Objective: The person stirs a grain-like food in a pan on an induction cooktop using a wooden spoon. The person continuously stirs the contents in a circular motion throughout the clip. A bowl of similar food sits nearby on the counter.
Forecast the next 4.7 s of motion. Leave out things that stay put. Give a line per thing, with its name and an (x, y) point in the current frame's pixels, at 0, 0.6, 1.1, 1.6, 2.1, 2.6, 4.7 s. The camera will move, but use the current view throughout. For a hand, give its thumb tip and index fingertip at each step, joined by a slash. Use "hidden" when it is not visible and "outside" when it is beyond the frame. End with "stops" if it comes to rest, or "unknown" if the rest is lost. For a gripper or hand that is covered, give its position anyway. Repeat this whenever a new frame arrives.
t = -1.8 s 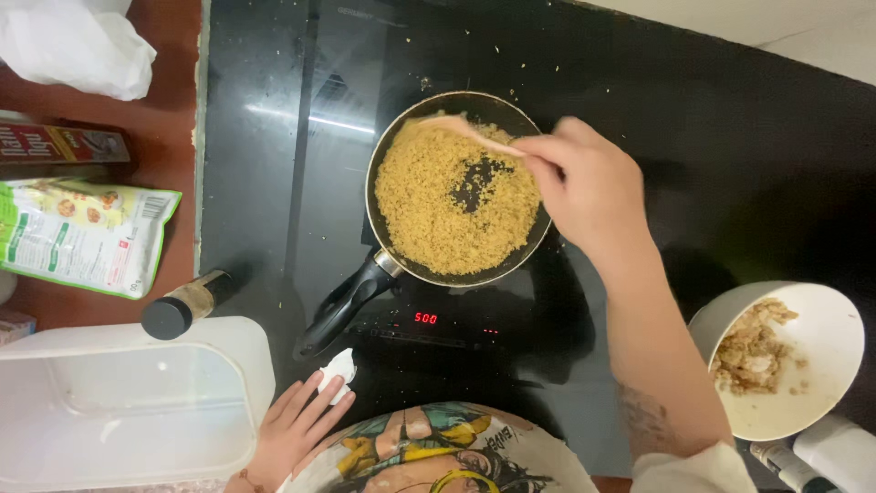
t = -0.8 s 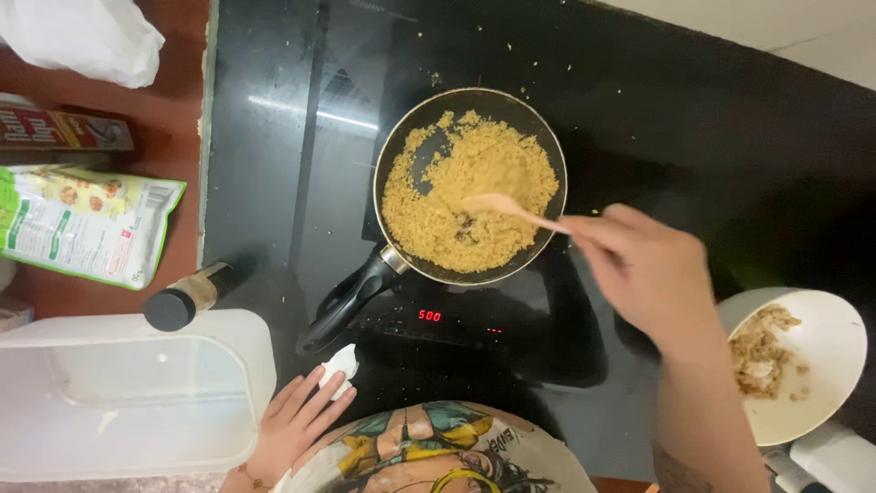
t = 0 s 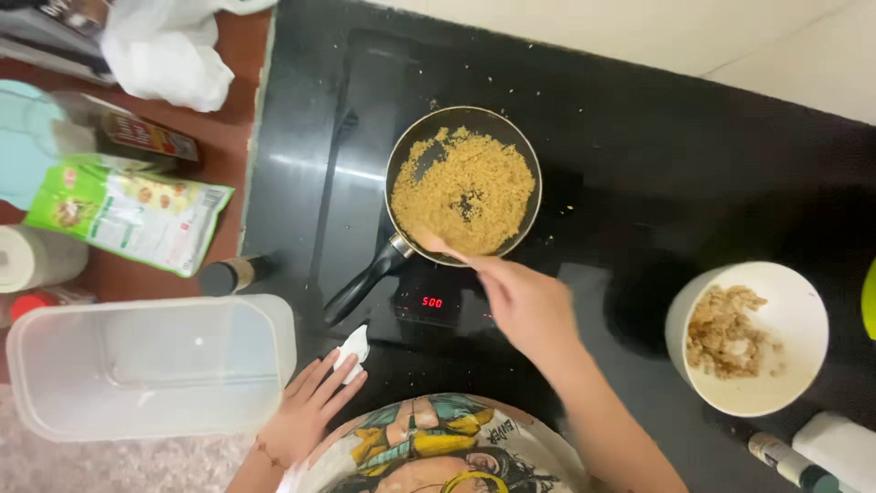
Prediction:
wooden spoon: (449, 251) (487, 218) (503, 259) (465, 248) (452, 246) (514, 232) (499, 198)
left hand: (360, 422)/(368, 375) (365, 449)/(364, 389) (325, 418)/(356, 408) (314, 441)/(333, 426) outside/(331, 423) (307, 451)/(339, 402) (309, 447)/(333, 412)
right hand: (487, 277)/(465, 256) (517, 260)/(505, 249) (531, 292)/(519, 285) (484, 262)/(477, 260) (477, 279)/(467, 267) (517, 265)/(515, 257) (513, 233)/(509, 221)

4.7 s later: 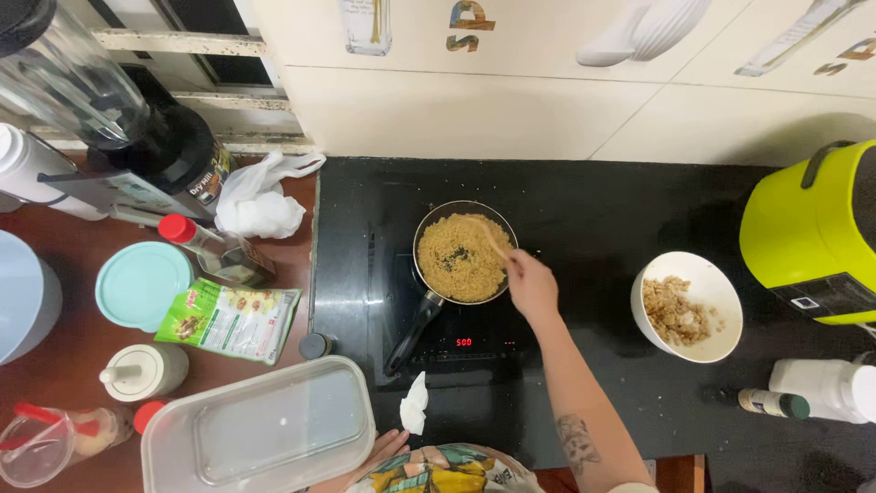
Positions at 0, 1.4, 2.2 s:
wooden spoon: (494, 245) (455, 288) (496, 270)
right hand: (510, 264)/(505, 259) (484, 304)/(475, 295) (530, 288)/(524, 283)

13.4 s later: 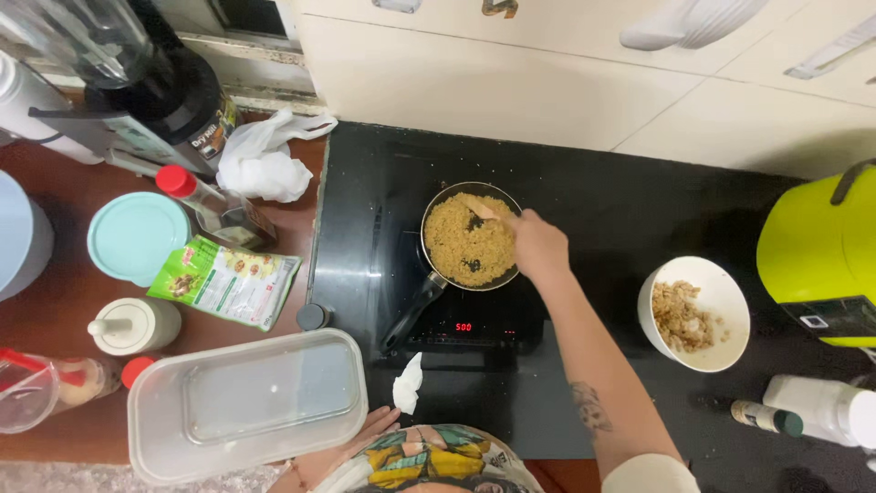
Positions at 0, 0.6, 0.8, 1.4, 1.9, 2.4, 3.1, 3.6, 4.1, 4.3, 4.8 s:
wooden spoon: (490, 215) (523, 240) (491, 254) (497, 238) (488, 237) (485, 257) (514, 230) (503, 216) (497, 209) (467, 208) (501, 257)
left hand: (383, 460)/(400, 421) (389, 438)/(411, 412) (395, 431)/(420, 403) (409, 446)/(419, 399) (406, 432)/(419, 395) (400, 427)/(417, 391) stops
right hand: (531, 241)/(502, 224) (543, 258)/(532, 250) (525, 273)/(507, 262) (522, 256)/(515, 254) (519, 246)/(505, 241) (522, 263)/(505, 258) (537, 254)/(525, 249) (529, 232)/(527, 234) (527, 207)/(520, 211) (493, 208)/(486, 213) (532, 251)/(522, 252)

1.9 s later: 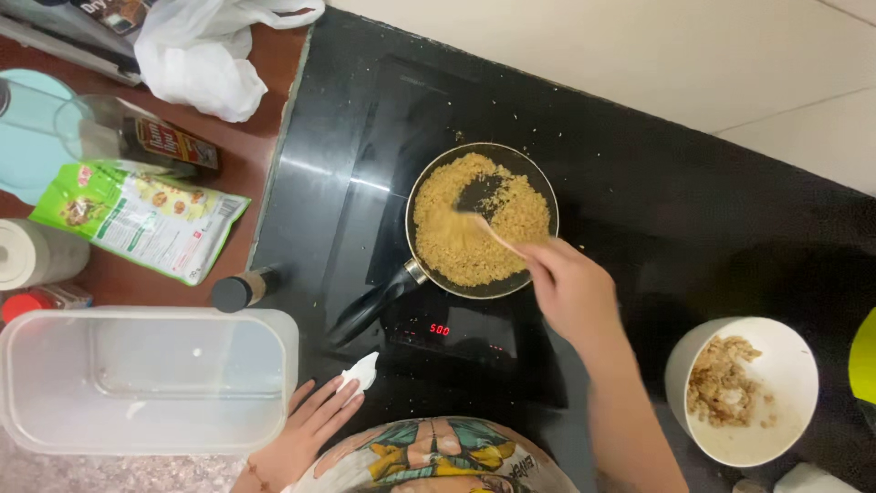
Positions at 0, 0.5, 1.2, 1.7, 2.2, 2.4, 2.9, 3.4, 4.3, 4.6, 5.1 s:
wooden spoon: (494, 236) (483, 261) (535, 232) (524, 208) (519, 197) (477, 185) (505, 267) (539, 228) (534, 231) (495, 288) (512, 198)
right hand: (534, 260)/(517, 246) (530, 285)/(510, 270) (556, 275)/(543, 261) (554, 242)/(550, 243) (562, 208)/(551, 209) (514, 195)/(503, 198) (550, 271)/(536, 267) (579, 253)/(562, 245) (557, 270)/(543, 250) (545, 310)/(524, 296) (543, 244)/(522, 218)

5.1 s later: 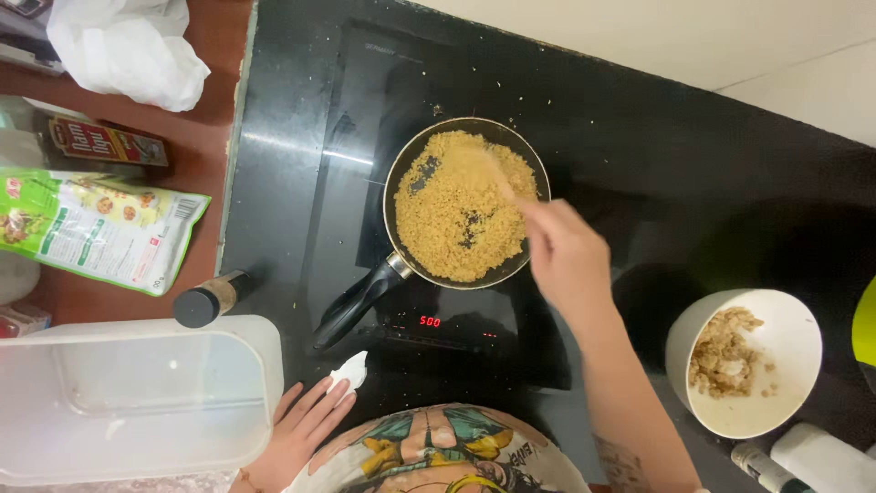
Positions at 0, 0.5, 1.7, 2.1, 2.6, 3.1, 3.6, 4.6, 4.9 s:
wooden spoon: (500, 179) (465, 175) (499, 233) (521, 222) (451, 256) (490, 218) (542, 205) (484, 232) (500, 254)
right hand: (536, 228)/(512, 202) (514, 202)/(492, 191) (545, 274)/(523, 252) (561, 258)/(542, 241) (500, 290)/(480, 271) (533, 254)/(515, 236) (578, 248)/(559, 227) (547, 262)/(515, 242) (556, 280)/(528, 264)

